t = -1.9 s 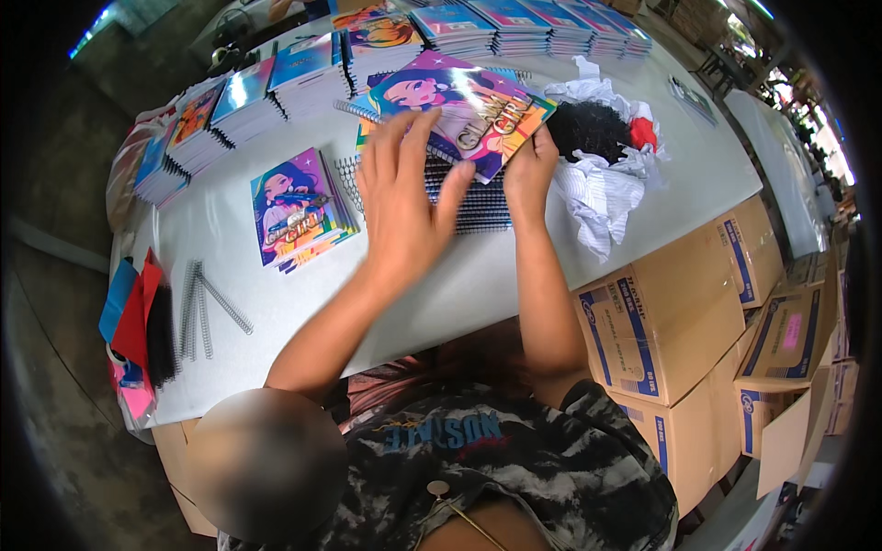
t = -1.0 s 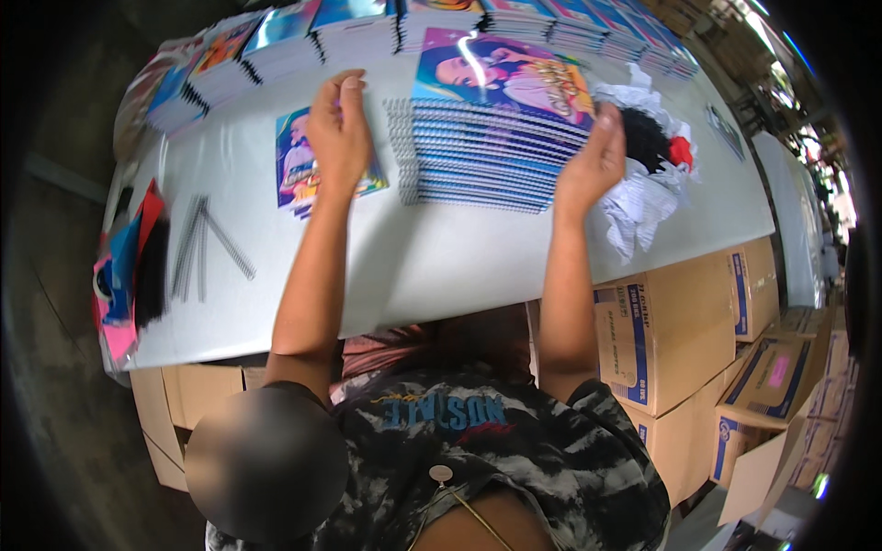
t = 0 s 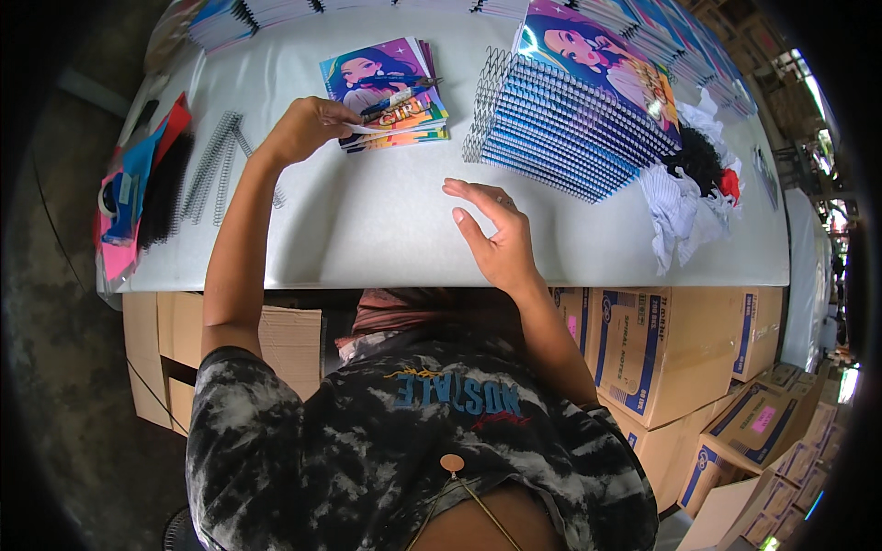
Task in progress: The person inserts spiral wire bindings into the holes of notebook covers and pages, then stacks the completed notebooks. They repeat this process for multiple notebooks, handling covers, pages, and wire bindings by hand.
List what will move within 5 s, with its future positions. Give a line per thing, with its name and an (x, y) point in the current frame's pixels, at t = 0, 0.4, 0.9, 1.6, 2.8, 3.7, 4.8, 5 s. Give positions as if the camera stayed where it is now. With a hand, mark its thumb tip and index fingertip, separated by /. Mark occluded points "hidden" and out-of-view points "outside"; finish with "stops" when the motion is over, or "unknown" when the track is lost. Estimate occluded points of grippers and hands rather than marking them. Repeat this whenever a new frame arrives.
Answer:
Glam Girl notebook: (379, 90) (372, 133) (428, 184) (439, 195) (440, 193) (435, 188) (407, 227) (418, 226)
spiral wire coil: (256, 168) (256, 168) (256, 168) (249, 182) (304, 144) (319, 138) (323, 168) (331, 156)
left hand: (345, 134)/(356, 121) (350, 146)/(377, 133) (375, 195)/(362, 157) (243, 135)/(259, 135) (344, 143)/(355, 126) (343, 152)/(349, 133) (356, 189)/(274, 113) (387, 244)/(326, 142)
right hand: (459, 216)/(452, 184) (430, 199)/(466, 130) (468, 205)/(468, 194) (490, 214)/(487, 186) (492, 208)/(486, 185) (486, 208)/(476, 184) (447, 242)/(439, 214) (463, 241)/(446, 220)

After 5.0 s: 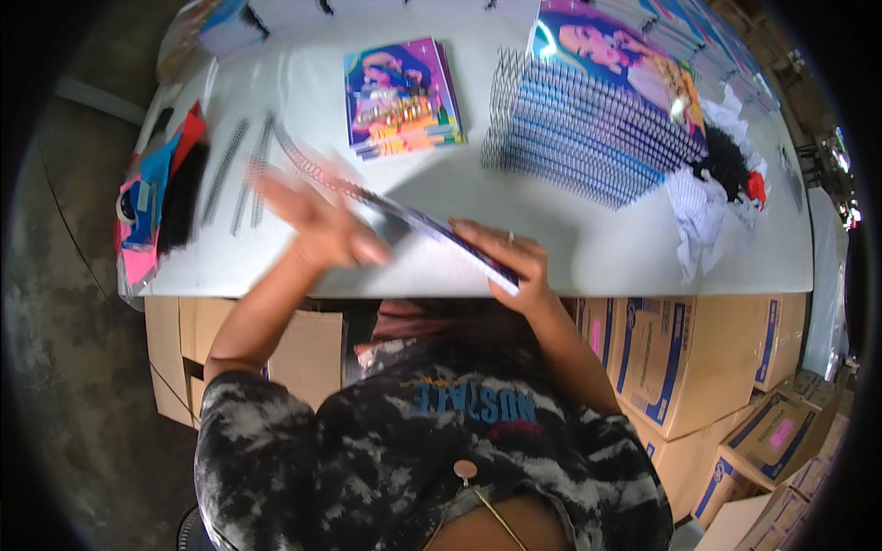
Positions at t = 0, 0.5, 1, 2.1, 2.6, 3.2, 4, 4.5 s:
Glam Girl notebook: (434, 237) (430, 219) (430, 244) (384, 237) (416, 258) (660, 14) (622, 56) (622, 56)
Glam Girl notebook: (395, 94) (395, 94) (395, 94) (395, 94) (395, 94) (395, 94) (395, 94) (410, 161)
spiral wire coil: (331, 179) (357, 158) (400, 219) (349, 238) (444, 204) (542, 99) (628, 19) hidden
left hand: (402, 255)/(334, 155) (426, 280)/(413, 196) (434, 255)/(427, 168) (336, 269)/(327, 213) (380, 197)/(386, 182) outside (408, 107)/(406, 78) (360, 195)/(382, 178)
right hand: (481, 251)/(462, 231) (462, 251)/(457, 219) (451, 255)/(438, 227) (369, 315)/(341, 186) (405, 210)/(420, 190) (760, 154)/(736, 116) (693, 212)/(715, 201) (438, 213)/(430, 163)

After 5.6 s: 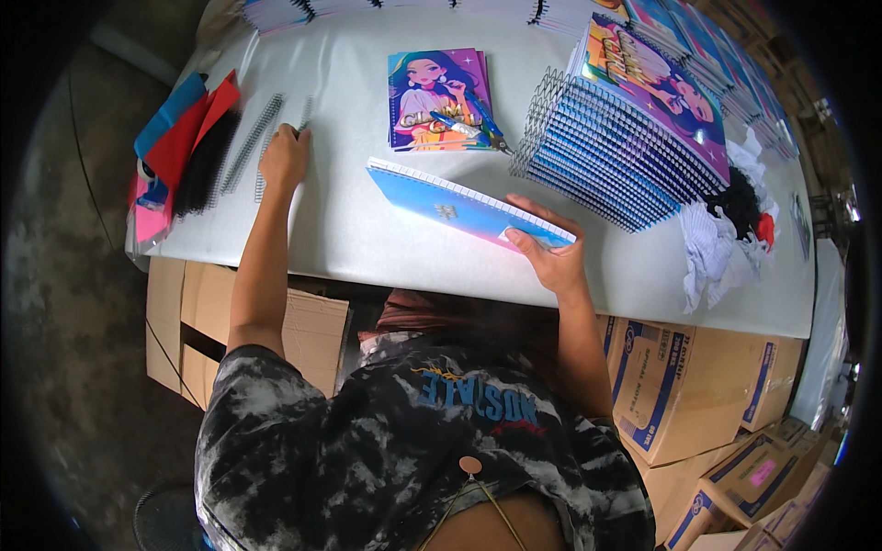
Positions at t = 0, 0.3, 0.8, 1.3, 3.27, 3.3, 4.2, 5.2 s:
Glam Girl notebook: (466, 209) (471, 198) (469, 197) (464, 200) (467, 238) (470, 239) (454, 192) (428, 242)
spiral wire coil: (300, 152) (339, 152) (330, 178) (356, 143) (373, 154) (395, 176) (425, 167) (459, 192)
left hand: (299, 132)/(288, 131) (342, 131)/(359, 136) (357, 124)/(355, 169) (379, 151)/(386, 114) (446, 300)/(451, 209) (446, 314)/(465, 235) (462, 337)/(492, 265) (399, 178)/(410, 166)
right hand: (511, 228)/(508, 206) (518, 219)/(516, 194) (517, 218)/(514, 192) (514, 222)/(508, 200) (486, 253)/(485, 226) (490, 252)/(489, 224) (470, 239)/(475, 198) (427, 188)/(438, 179)

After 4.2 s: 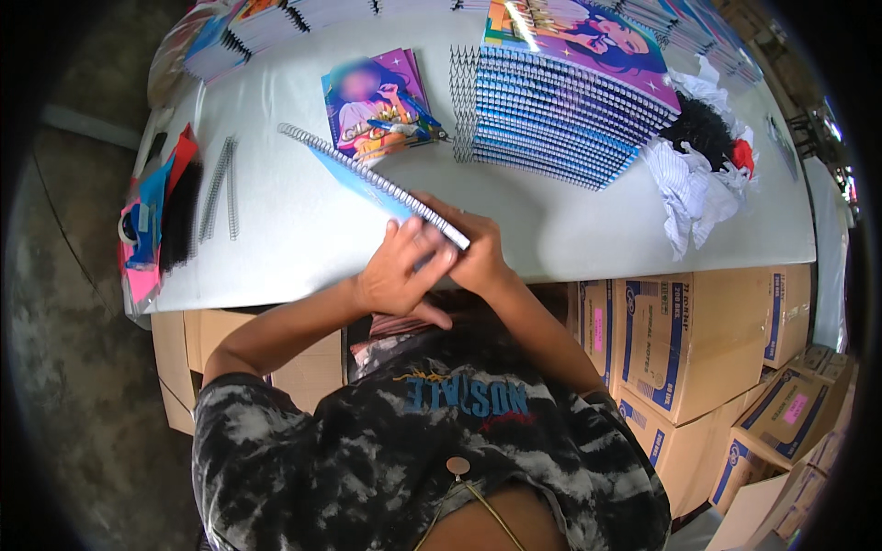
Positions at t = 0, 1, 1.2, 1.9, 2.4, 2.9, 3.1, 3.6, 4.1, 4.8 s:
Glam Girl notebook: (386, 193) (373, 245) (372, 247) outside (585, 33) stops
Glam Girl notebook: (376, 102) (376, 102) (376, 102) (376, 102) (376, 102) (376, 102) (355, 97) (363, 224) (420, 192) (414, 180)
spiral wire coil: (365, 175) (390, 192) (396, 195) (565, 19) (569, 63) (564, 59) (564, 59) (564, 59) (564, 59) hidden
spiral wire coil: (232, 190) (232, 190) (232, 190) (232, 190) (232, 190) (232, 190) (232, 190) (232, 190) (232, 190) (262, 180)
left hand: (441, 332)/(448, 254) (331, 193)/(339, 179) (340, 191)/(342, 179) outside (491, 12)/(476, 17) (360, 158)/(360, 110) (321, 127)/(322, 114) (346, 227)/(353, 198) (371, 212)/(372, 192) (270, 155)/(278, 154)
right hand: (420, 234)/(411, 193) (356, 196)/(367, 184) (363, 206)/(374, 186) (684, 66)/(702, 69) (661, 92)/(685, 86) (567, 174)/(610, 146) (528, 174)/(556, 135) (388, 228)/(378, 202) (468, 175)/(465, 158) (468, 188)/(459, 163)

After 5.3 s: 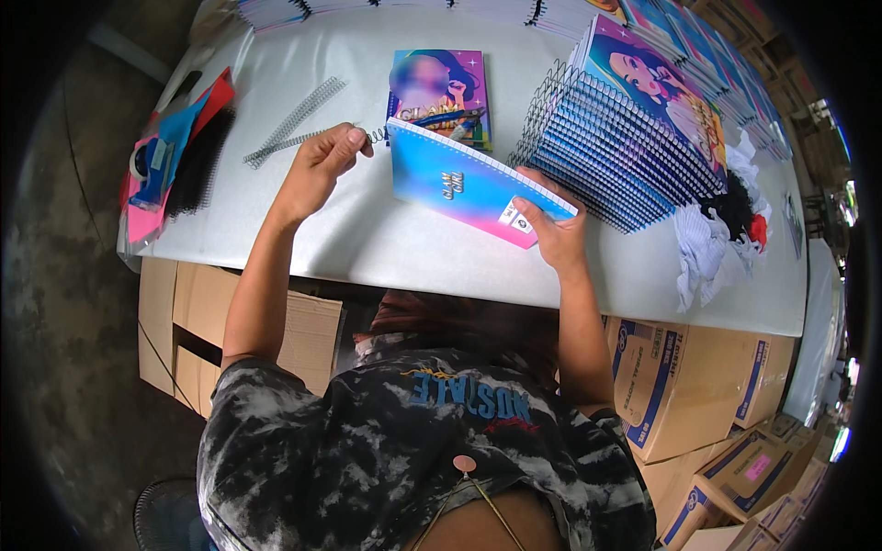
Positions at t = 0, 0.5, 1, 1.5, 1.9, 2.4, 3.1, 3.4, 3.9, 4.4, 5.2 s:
Glam Girl notebook: (471, 183) (469, 191) (463, 202) (453, 234) (449, 242) (458, 240) (444, 224) (448, 216) (448, 227) (439, 252) (663, 62)
spiral wire coil: (345, 143) (352, 137) (365, 121) (375, 157) (404, 184) (445, 177) (476, 233) (497, 252) (459, 228) (516, 222) (701, 88)
left hand: (357, 128)/(366, 153) (371, 133)/(371, 121) (421, 230)/(391, 142) (361, 199)/(295, 106) (422, 247)/(359, 144) (433, 282)/(383, 159) (481, 289)/(480, 187) (485, 285)/(478, 179) (383, 268)/(384, 203) (421, 195)/(428, 180) outside
right hand: (517, 201)/(518, 174) (517, 207)/(513, 183) (504, 217)/(496, 195) (481, 251)/(474, 221) (466, 255)/(458, 227) (467, 260)/(466, 230) (456, 254)/(447, 223) (445, 254)/(450, 209) (402, 306)/(404, 170) (445, 203)/(460, 197) (786, 221)/(788, 202)

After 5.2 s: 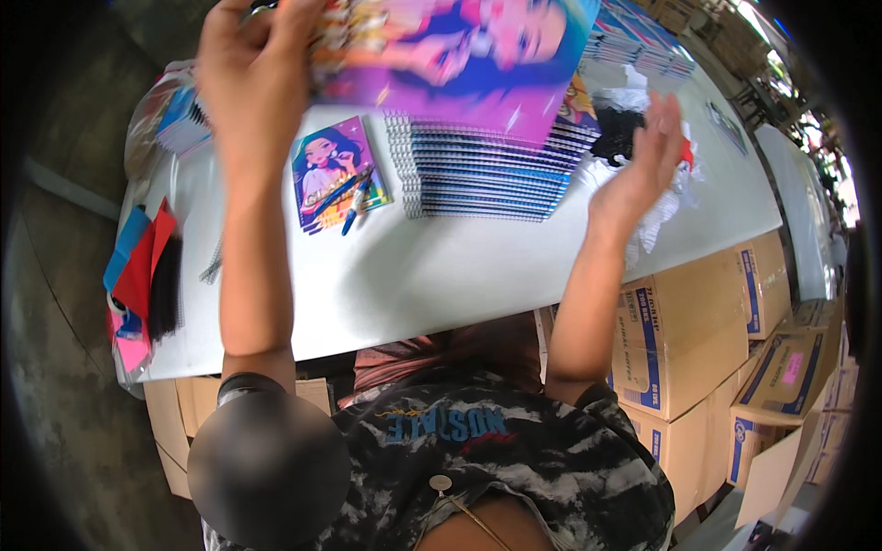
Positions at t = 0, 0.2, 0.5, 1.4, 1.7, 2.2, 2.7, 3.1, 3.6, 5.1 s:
Glam Girl notebook: (448, 58) (503, 67) (498, 72) stops
Glam Girl notebook: (335, 171) (335, 171) (335, 171) (335, 171) (307, 166) (365, 255) (385, 258) (389, 242) (386, 243) (384, 248)
spiral wire coil: (469, 69) (496, 33) (500, 38) hidden hidden hidden hidden hidden hidden hidden
spiral wire coil: (228, 231) (228, 231) (228, 231) (228, 231) (228, 231) (228, 231) (228, 231) (241, 225) (226, 217) (266, 233)
left hand: outside (418, 61)/(398, 54) (403, 61)/(401, 86) (315, 237)/(315, 195) (272, 183)/(275, 152) (318, 284)/(261, 223) (279, 242)/(278, 230) (257, 223)/(258, 219) (234, 213)/(242, 213) (288, 222)/(289, 225)
right hand: (661, 117)/(665, 98) (597, 95)/(589, 85) (585, 98)/(581, 102) (456, 244)/(460, 229) (437, 254)/(438, 237) (404, 266)/(400, 252) (425, 269)/(417, 249) (425, 241)/(417, 220) (422, 241)/(415, 219) (421, 250)/(413, 228)

